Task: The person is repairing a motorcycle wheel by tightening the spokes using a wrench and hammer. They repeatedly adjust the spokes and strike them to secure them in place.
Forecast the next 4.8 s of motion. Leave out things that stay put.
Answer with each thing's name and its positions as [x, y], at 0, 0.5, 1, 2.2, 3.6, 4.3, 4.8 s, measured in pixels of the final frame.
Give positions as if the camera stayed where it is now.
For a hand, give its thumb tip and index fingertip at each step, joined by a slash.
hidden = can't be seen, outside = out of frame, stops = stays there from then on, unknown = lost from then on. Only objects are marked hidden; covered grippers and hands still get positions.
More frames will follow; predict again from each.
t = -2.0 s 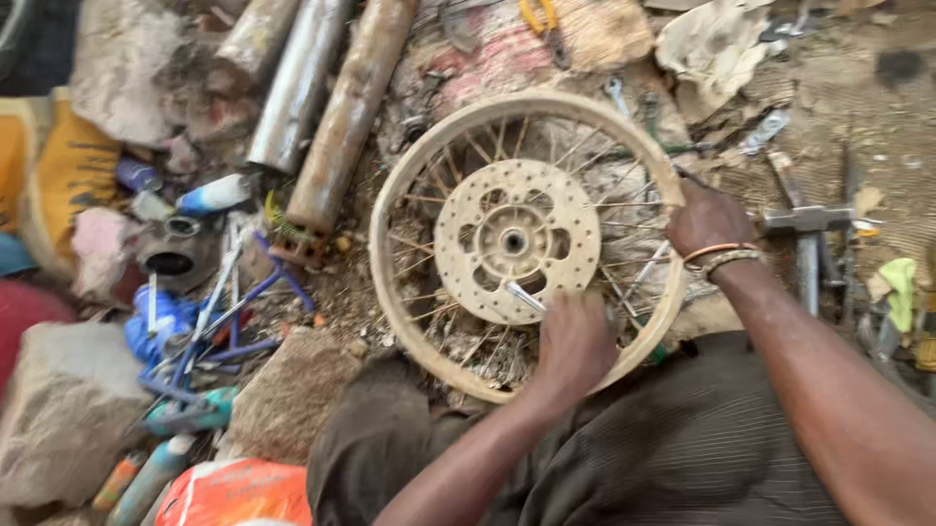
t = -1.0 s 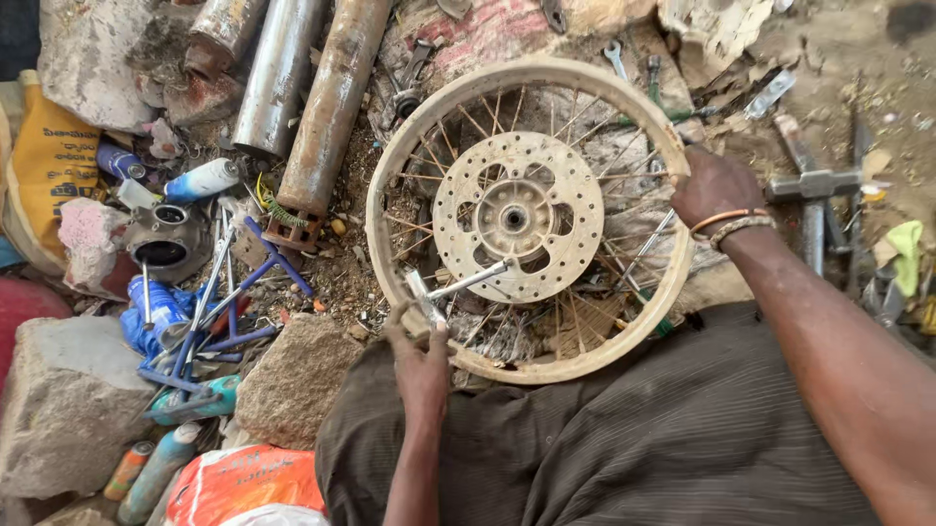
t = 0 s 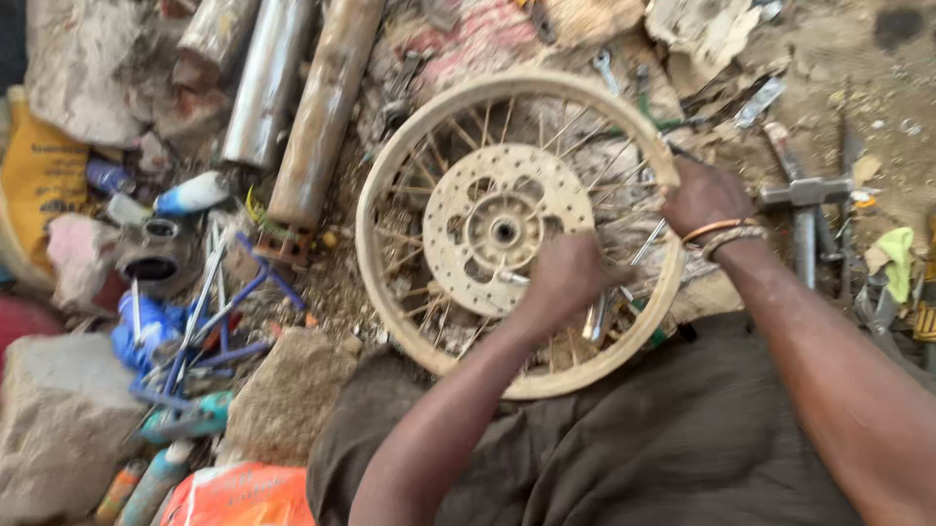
silver T-handle socket wrench: [573, 301] [442, 290] [489, 308] [499, 211] [576, 293] [494, 327] [549, 295]
left hand: [628, 272]/[587, 285] [397, 309]/[412, 332] [494, 364]/[513, 345] [485, 209]/[468, 217] [631, 273]/[598, 263] [504, 364]/[517, 376] [653, 333]/[643, 318]
right hand: [669, 192]/[672, 174] [677, 202]/[683, 190] [677, 190]/[679, 183] [680, 193]/[685, 180] stops

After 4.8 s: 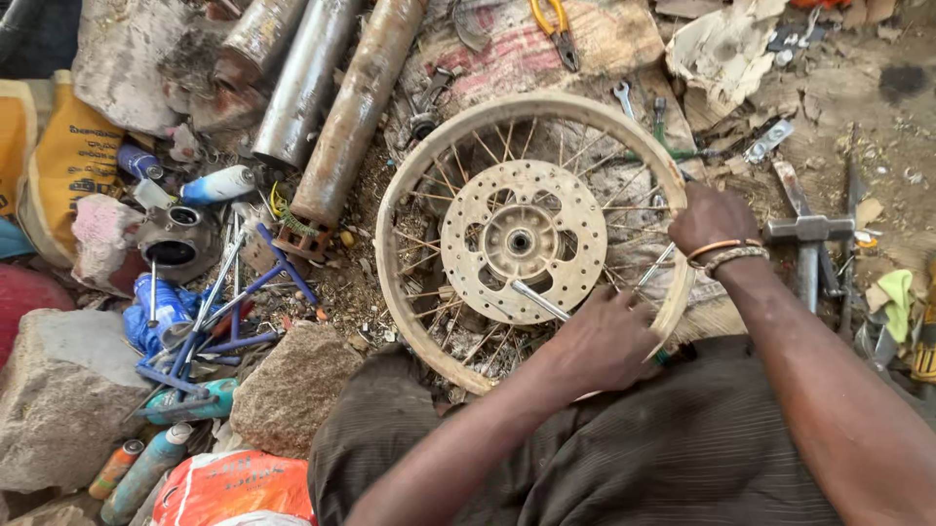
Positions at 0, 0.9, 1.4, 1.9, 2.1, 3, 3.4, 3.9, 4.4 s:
silver T-handle socket wrench: [556, 311] [520, 348] [552, 319] [483, 248] [478, 333] [513, 233] [490, 336] [562, 376] [714, 215]
left hand: [655, 355]/[646, 341] [526, 382]/[544, 393] [608, 375]/[596, 372] [478, 213]/[461, 229] [467, 372]/[442, 334] [521, 185]/[505, 190] [485, 369]/[452, 347] [588, 403]/[596, 392] [523, 317]/[519, 293]
right hand: [686, 219]/[694, 209] [692, 222]/[704, 215] [688, 218]/[696, 213] [691, 220]/[697, 217] [688, 225]/[700, 217] [687, 220]/[695, 217] [685, 221]/[697, 212] [552, 348]/[577, 336] [705, 240]/[716, 242]

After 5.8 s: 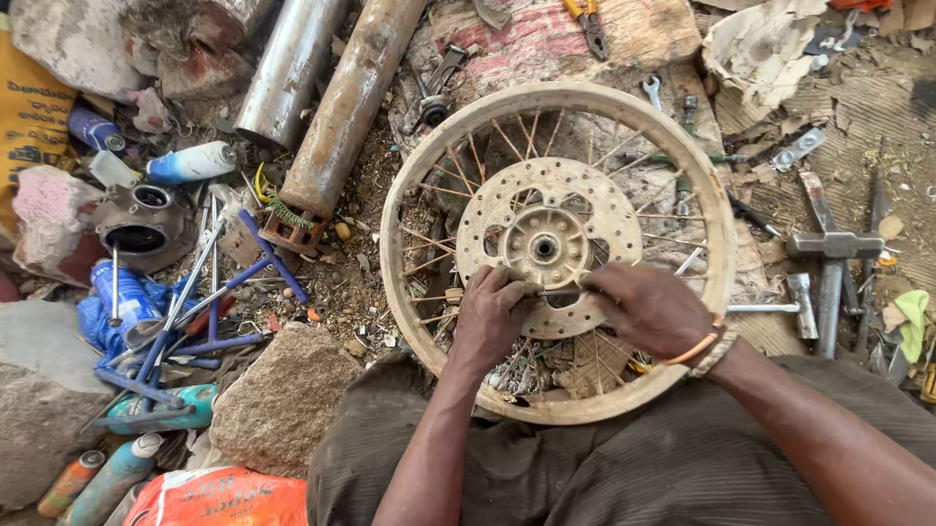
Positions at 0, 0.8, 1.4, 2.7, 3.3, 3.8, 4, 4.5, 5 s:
left hand: [537, 303]/[535, 286] [533, 306]/[507, 314] [521, 313]/[524, 302] [526, 383]/[521, 378] [527, 390]/[524, 377] [518, 377]/[531, 372] [518, 391]/[509, 390] [521, 385]/[520, 390] [527, 366]/[532, 375]
right hand: [587, 304]/[587, 287] [588, 273]/[591, 247] [610, 251]/[614, 239] [601, 271]/[603, 260] [602, 270]/[607, 262] [604, 270]/[610, 267] [576, 315]/[584, 319] [570, 387]/[579, 383] [584, 379]/[591, 373]

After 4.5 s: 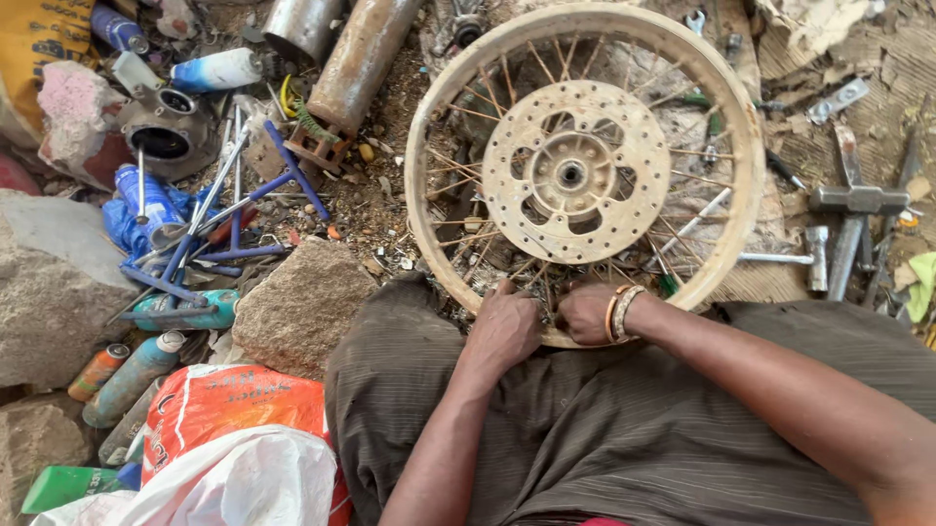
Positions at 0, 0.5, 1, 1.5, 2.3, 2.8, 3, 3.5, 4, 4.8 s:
left hand: [529, 320]/[528, 326] [536, 303]/[541, 313] [558, 291]/[563, 267] [554, 266]/[556, 250] [476, 180]/[465, 170] [477, 189]/[453, 169] [468, 190]/[433, 167] [478, 203]/[430, 170] [488, 201]/[445, 171] [485, 202]/[457, 184]
right hand: [575, 329]/[584, 327] [589, 324]/[597, 319] [594, 276]/[574, 265] [577, 270]/[580, 255] [690, 202]/[702, 203] [688, 213]/[696, 214] [693, 210]/[701, 217] [677, 211]/[691, 211] [693, 211]/[701, 217] [702, 164]/[707, 172]

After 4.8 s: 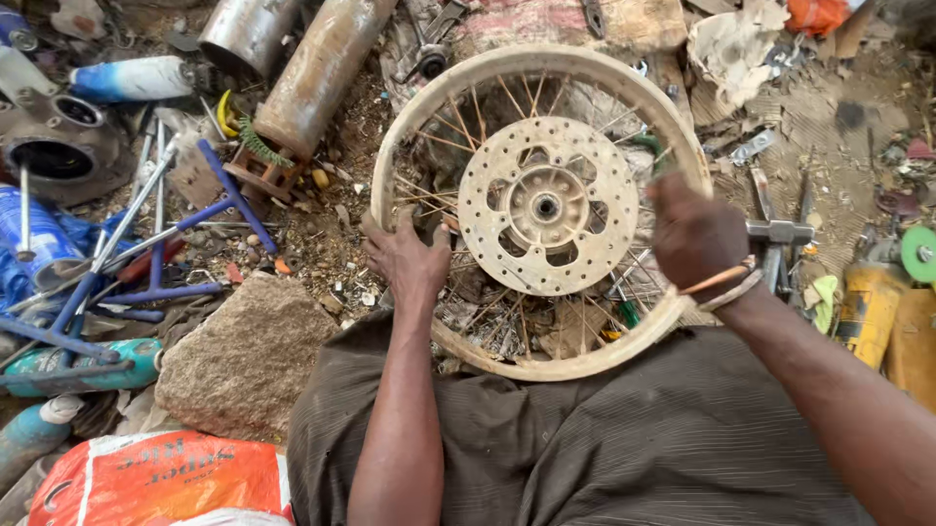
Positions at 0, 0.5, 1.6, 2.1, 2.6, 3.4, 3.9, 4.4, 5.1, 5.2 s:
small L-shaped hex key: hidden [600, 274] hidden [652, 236] [632, 221] [586, 280] [636, 241] [767, 297] outside [873, 481]
left hand: [443, 233]/[412, 215] [568, 285]/[575, 256] [554, 269]/[553, 263] [457, 228]/[464, 214] [501, 232]/[498, 232] [567, 291]/[566, 285] [566, 290]/[566, 288] [265, 486]/[242, 469] [282, 332]/[260, 330] [327, 303]/[303, 300]
right hand: [653, 200]/[654, 207] [619, 278]/[600, 299] [631, 267]/[625, 287] [665, 241]/[660, 243] [643, 242]/[645, 236] [598, 277]/[595, 298] [661, 237]/[644, 255] [631, 210]/[621, 225] [918, 411]/[908, 408] [860, 509]/[861, 500]

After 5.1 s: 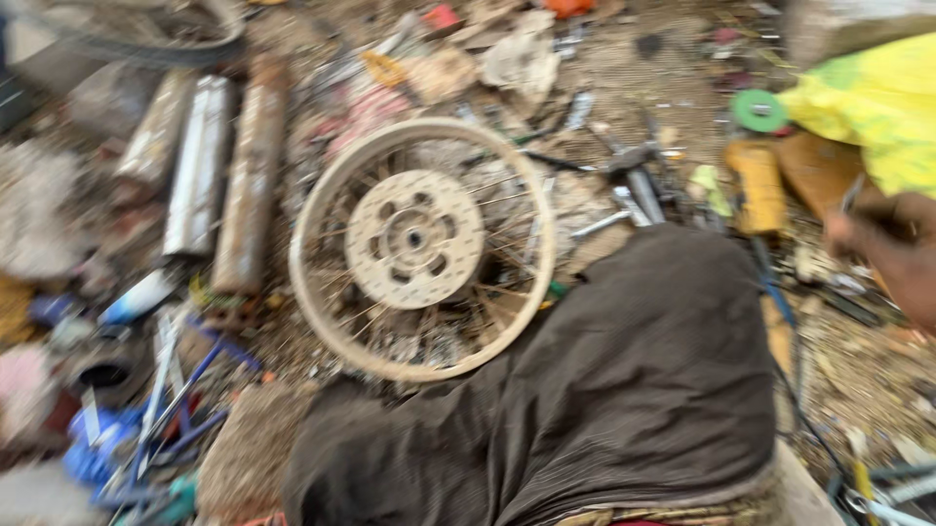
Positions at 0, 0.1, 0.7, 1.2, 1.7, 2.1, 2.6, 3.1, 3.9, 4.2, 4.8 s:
silver T-handle socket wrench: [610, 221] [610, 221] [610, 221] [610, 221] [610, 221] [610, 221] [609, 239] [614, 218] [401, 225] [385, 234] [409, 223]
spoked motorcycle wheel with brake disc: [420, 247] [420, 247] [420, 247] [427, 245] [431, 256] [424, 256] [426, 256] [434, 252] [441, 244] stops
small L-shaped hex key: [853, 193] [879, 323] hidden hidden hidden hidden hidden hidden hidden hidden hidden
left hand: [281, 429]/[268, 435] [306, 392]/[292, 399] [305, 307]/[293, 316] [341, 316]/[341, 323] [353, 324]/[332, 334] [349, 328]/[322, 336] [356, 324]/[312, 339] [369, 312]/[320, 332] [385, 297]/[328, 308] [392, 293]/[335, 303] [390, 296]/[348, 295]
right hand: [831, 240]/[833, 241] [881, 356]/[883, 348] outside [619, 202]/[627, 189] [580, 144]/[588, 138] [639, 200]/[645, 189] [635, 247]/[644, 223] [647, 202]/[660, 186] [477, 191]/[472, 159] [469, 196]/[465, 169] [487, 214]/[507, 206]

